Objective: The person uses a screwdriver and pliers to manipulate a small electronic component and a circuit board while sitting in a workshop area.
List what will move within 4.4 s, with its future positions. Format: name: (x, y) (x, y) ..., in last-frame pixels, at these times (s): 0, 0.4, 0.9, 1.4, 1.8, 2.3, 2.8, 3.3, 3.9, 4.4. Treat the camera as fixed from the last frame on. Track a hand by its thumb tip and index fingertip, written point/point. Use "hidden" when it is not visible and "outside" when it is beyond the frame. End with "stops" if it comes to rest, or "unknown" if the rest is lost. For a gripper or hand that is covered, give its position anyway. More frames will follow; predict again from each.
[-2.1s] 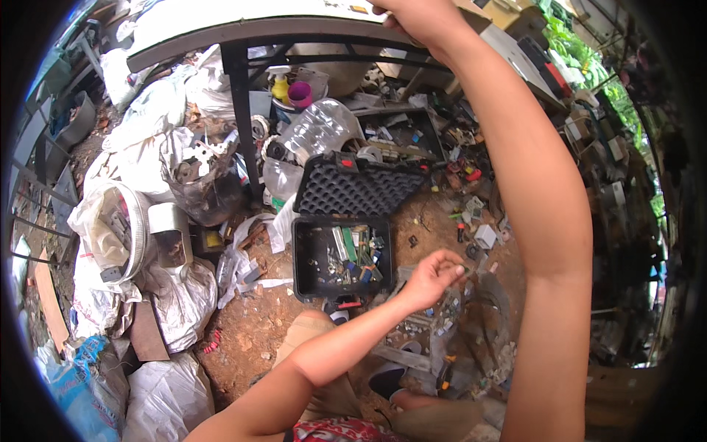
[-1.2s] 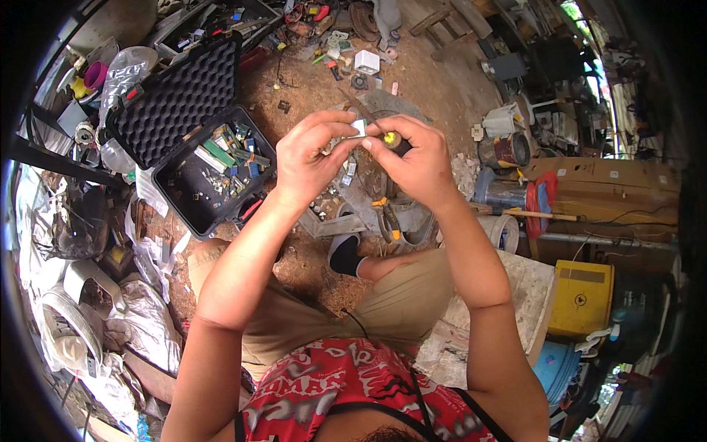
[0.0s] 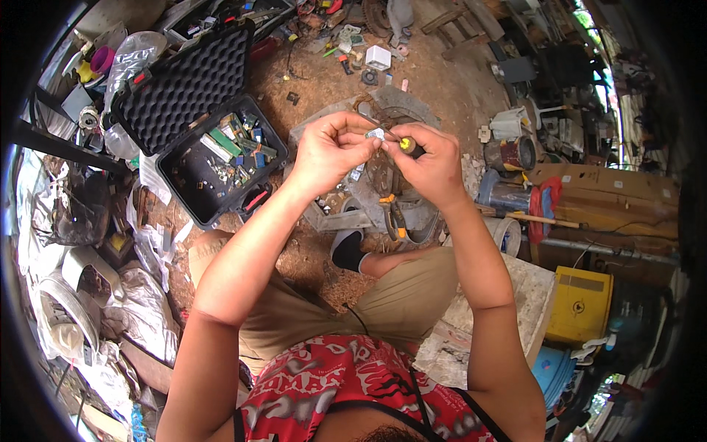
small black and yellow screwdriver: (409, 145) (404, 144) (417, 133) (410, 135) (431, 147) (416, 148) (420, 149) (420, 149) (425, 144) (381, 88)
small metal-shielded circuit board: (376, 135) (377, 139) (374, 130) (371, 130) (376, 133) (380, 145) (378, 139) (380, 137) (368, 123) (364, 120)
left hand: (373, 142)/(373, 127) (374, 149)/(374, 133) (373, 139)/(370, 124) (369, 135)/(369, 116) (374, 137)/(375, 119) (375, 154)/(378, 134) (374, 147)/(375, 129) (374, 145)/(374, 129) (362, 129)/(362, 113) (354, 124)/(355, 108)
right hand: (388, 145)/(393, 135) (389, 148)/(391, 137) (387, 141)/(394, 133) (387, 144)/(392, 121) (402, 144)/(401, 128) (397, 154)/(398, 147) (395, 146)/(395, 141) (392, 145)/(395, 139) (421, 117)/(410, 121) (356, 62)/(343, 70)

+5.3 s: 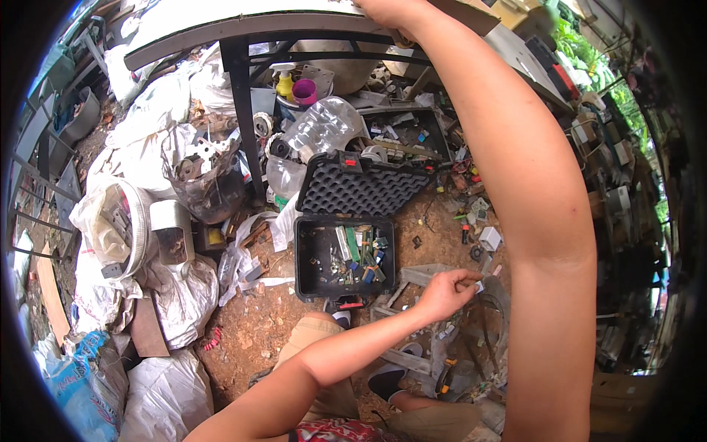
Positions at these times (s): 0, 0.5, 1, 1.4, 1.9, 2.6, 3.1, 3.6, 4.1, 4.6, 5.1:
large yellow and grey flathead screwdriver: hidden (531, 276) (471, 403) (485, 401) (480, 388) (476, 369) (478, 369) (475, 364) (474, 357) (452, 337) (451, 344)
small metal-shielded circuit board: (478, 286) (473, 295) (475, 345) (459, 358) (431, 345) (426, 343) (426, 343) (426, 343) (428, 343) hidden hidden
left hand: (474, 287)/(477, 277) (470, 302)/(475, 288) (473, 351)/(468, 344) (460, 360)/(455, 354) (434, 350)/(443, 341) (430, 350)/(436, 343) (430, 349)/(436, 343) (430, 349)/(436, 342) (435, 353)/(434, 344) stops
right hand: outside (524, 265)/(525, 240) (484, 397)/(482, 383) (488, 401)/(489, 383) (474, 380)/(475, 376) (469, 363)/(479, 362) (466, 363)/(480, 361) (462, 360)/(475, 357) (461, 356)/(477, 350) (470, 368)/(499, 349) (440, 379)/(458, 369)

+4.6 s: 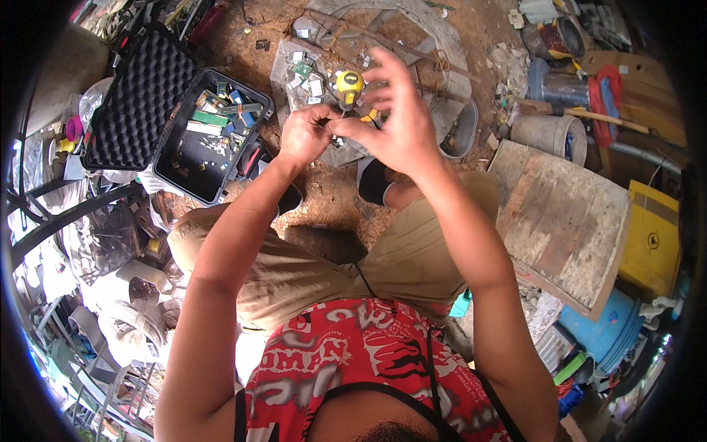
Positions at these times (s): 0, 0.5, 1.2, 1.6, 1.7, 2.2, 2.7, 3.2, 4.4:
large yellow and grey flathead screwdriver: (348, 90) (354, 99) (362, 99) (361, 100) (357, 89) (361, 94) (359, 90) (361, 133) (422, 180)
orange and black pliers: (372, 116) (390, 122) (481, 94) (390, 118) (437, 89) (502, 93) (499, 66) (391, 120) (389, 135)
left hand: (346, 124)/(336, 119) (348, 122)/(335, 121) (349, 123)/(337, 121) (350, 124)/(336, 123) (350, 122)/(337, 121) (349, 123)/(335, 122) (349, 122)/(338, 121) (340, 114)/(330, 113) (366, 175)/(343, 133)
right hand: (344, 126)/(385, 54) (388, 149)/(405, 118) (431, 138)/(469, 60) (416, 147)/(436, 77) (431, 137)/(466, 66) (453, 140)/(522, 55) (464, 111)/(504, 59) (381, 145)/(401, 114) (384, 181)/(389, 180)

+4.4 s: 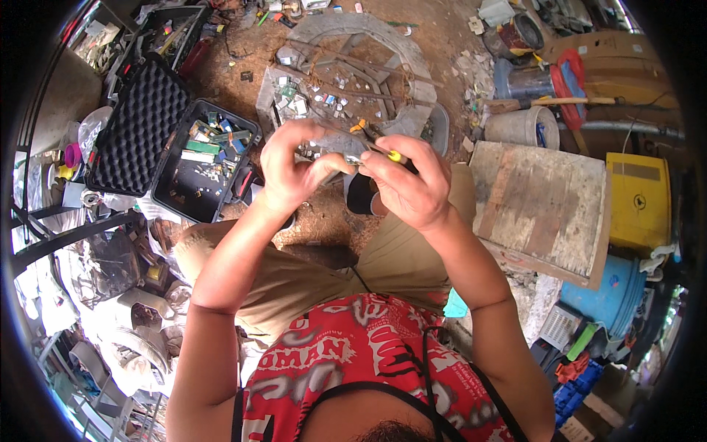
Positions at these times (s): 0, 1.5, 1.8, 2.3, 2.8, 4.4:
large yellow and grey flathead screwdriver: (395, 158) (375, 159) (361, 162) (347, 181) (348, 168) (349, 148)
small metal-shielded circuit board: (351, 159) (321, 120) (312, 116) (305, 110) (306, 111) (296, 106)
left hand: (350, 164)/(329, 130) (298, 112)/(319, 103) (299, 109)/(314, 101) (293, 105)/(307, 100) (300, 112)/(309, 107) (285, 101)/(296, 95)
right hand: (365, 165)/(368, 161) (383, 180)/(362, 147) (366, 181)/(352, 150) (346, 182)/(334, 157) (349, 172)/(339, 141) (356, 161)/(333, 127)

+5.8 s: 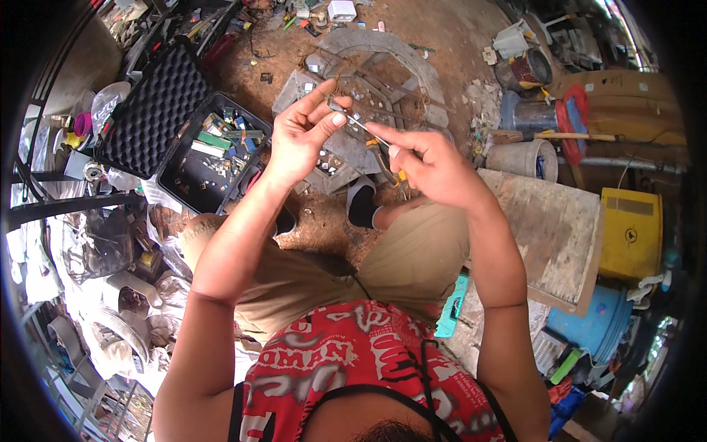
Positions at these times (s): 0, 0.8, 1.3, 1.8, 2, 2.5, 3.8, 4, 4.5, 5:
large yellow and grey flathead screwdriver: (389, 146) (379, 146) (374, 142) (362, 134) (374, 126) (366, 135) (390, 131) (415, 118) (393, 155) (494, 182)
small metal-shielded circuit board: (335, 106) (326, 106) (323, 104) (316, 102) (324, 103) (324, 108) (331, 109) (307, 93) (360, 144) hidden
small metal shield cover: hidden hidden hidden hidden hidden hidden (367, 120) (395, 98) (372, 152) (492, 161)
left hand: (339, 115)/(331, 87) (334, 117)/(324, 88) (330, 117)/(321, 87) (328, 113)/(323, 90) (334, 115)/(330, 92) (332, 118)/(329, 96) (333, 116)/(334, 100) (311, 100)/(310, 85) (365, 160)/(366, 133) (307, 119)/(304, 112)
right hand: (394, 157)/(370, 129) (392, 167)/(371, 134) (386, 168)/(365, 132) (378, 162)/(356, 128) (391, 148)/(368, 121) (379, 160)/(358, 130) (371, 119)/(367, 119) (398, 96)/(395, 97) (374, 147)/(370, 144) (488, 156)/(487, 154)

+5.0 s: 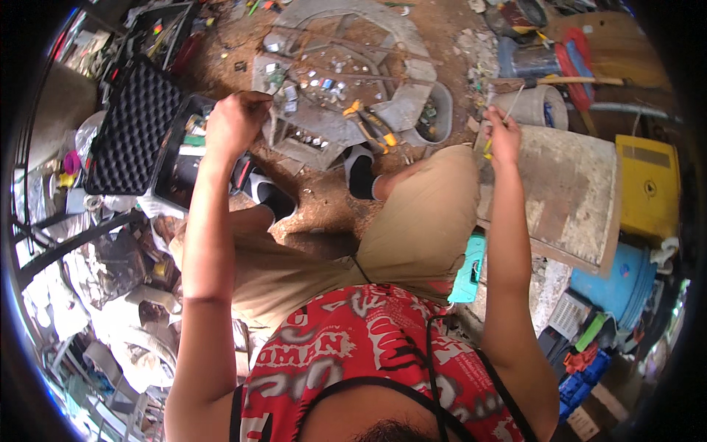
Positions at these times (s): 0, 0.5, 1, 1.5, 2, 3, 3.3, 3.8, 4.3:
large yellow and grey flathead screwdriver: (496, 134) (321, 95) (309, 90) (333, 89) (333, 81) (330, 85) (328, 83) (330, 92) (314, 123)
small silver electronic module: (291, 94) (291, 94) (281, 93) (287, 79) (277, 87) (266, 93) (269, 94) (269, 92) (256, 83)
left hand: (269, 103)/(266, 97) (281, 123)/(268, 119) (283, 125)/(270, 113) (290, 86)/(292, 83) (291, 93)/(286, 87) (286, 100)/(278, 93) (289, 102)/(279, 97) (289, 102)/(280, 99) (271, 86)/(269, 80)
right hand: (484, 106)/(484, 104) (308, 101)/(310, 86) (295, 101)/(296, 87) (305, 86)/(307, 79) (300, 87)/(306, 78) (290, 97)/(297, 88) (294, 95)/(300, 87) (291, 97)/(300, 91) (323, 95)/(313, 99)

